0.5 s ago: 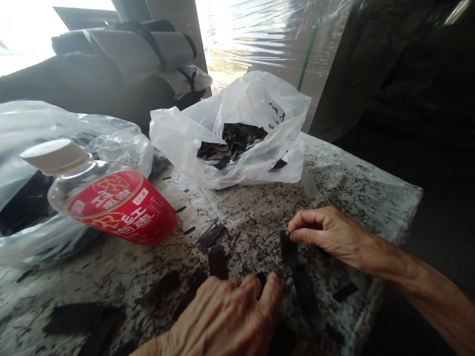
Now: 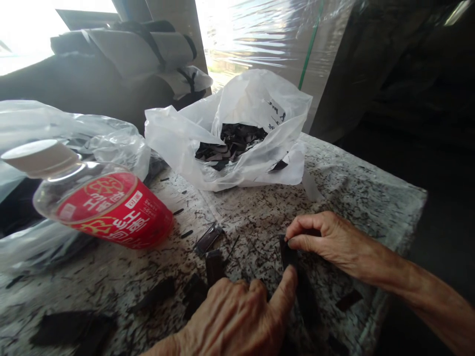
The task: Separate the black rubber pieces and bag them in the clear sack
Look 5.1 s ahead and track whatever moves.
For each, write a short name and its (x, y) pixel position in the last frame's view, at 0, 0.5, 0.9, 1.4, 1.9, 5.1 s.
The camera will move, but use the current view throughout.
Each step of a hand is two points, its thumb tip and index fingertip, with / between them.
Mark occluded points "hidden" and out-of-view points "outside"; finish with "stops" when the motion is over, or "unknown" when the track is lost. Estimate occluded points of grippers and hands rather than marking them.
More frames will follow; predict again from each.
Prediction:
black rubber strip: (288, 254) (286, 255) (287, 255) (285, 252) (288, 259) (301, 241)
left hand: (262, 314)/(290, 271) (277, 317)/(289, 275) (280, 316)/(289, 272) (275, 317)/(289, 272) (270, 304)/(288, 278) unknown
right hand: (288, 241)/(286, 246) (284, 239)/(285, 246) (285, 237)/(288, 240) (303, 219)/(291, 219) (305, 253)/(280, 242) (415, 252)/(403, 249)

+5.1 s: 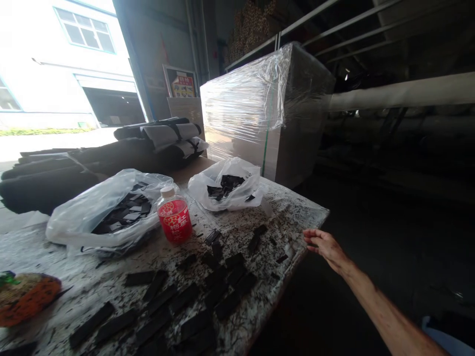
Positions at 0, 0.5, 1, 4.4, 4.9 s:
right hand: (307, 231)/(305, 232) (387, 286)/(369, 271) unknown

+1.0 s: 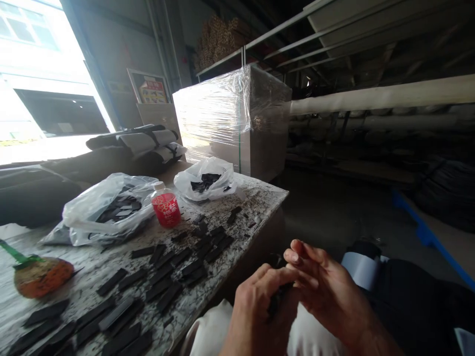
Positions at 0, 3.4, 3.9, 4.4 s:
handful of black rubber pieces: (276, 299) hidden hidden (242, 259)

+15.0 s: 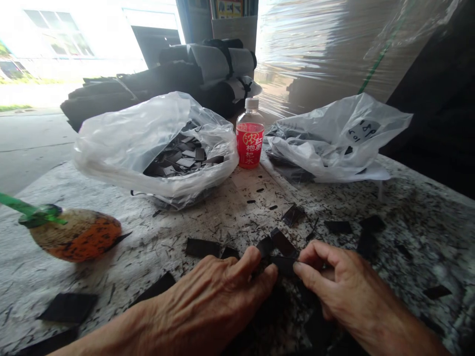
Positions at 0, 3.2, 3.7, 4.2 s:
black rubber strip: (282, 242) (282, 242) (296, 228) (293, 244)
left hand: (237, 305)/(277, 276) (256, 294)/(278, 289) unknown
right hand: (296, 266)/(301, 276) (299, 248)/(297, 254) (304, 235)/(307, 243) (305, 230)/(292, 229)

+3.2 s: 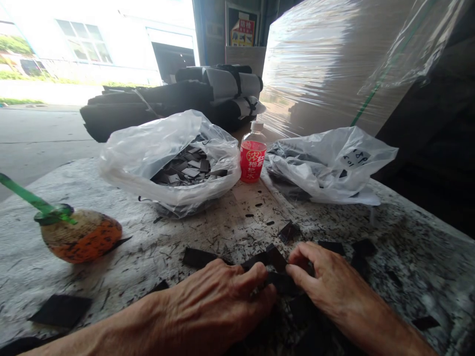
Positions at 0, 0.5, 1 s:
black rubber strip: (276, 258) (292, 245) (288, 261)
right hand: (294, 265)/(292, 272) (299, 253)/(302, 261) (300, 248)/(288, 246)

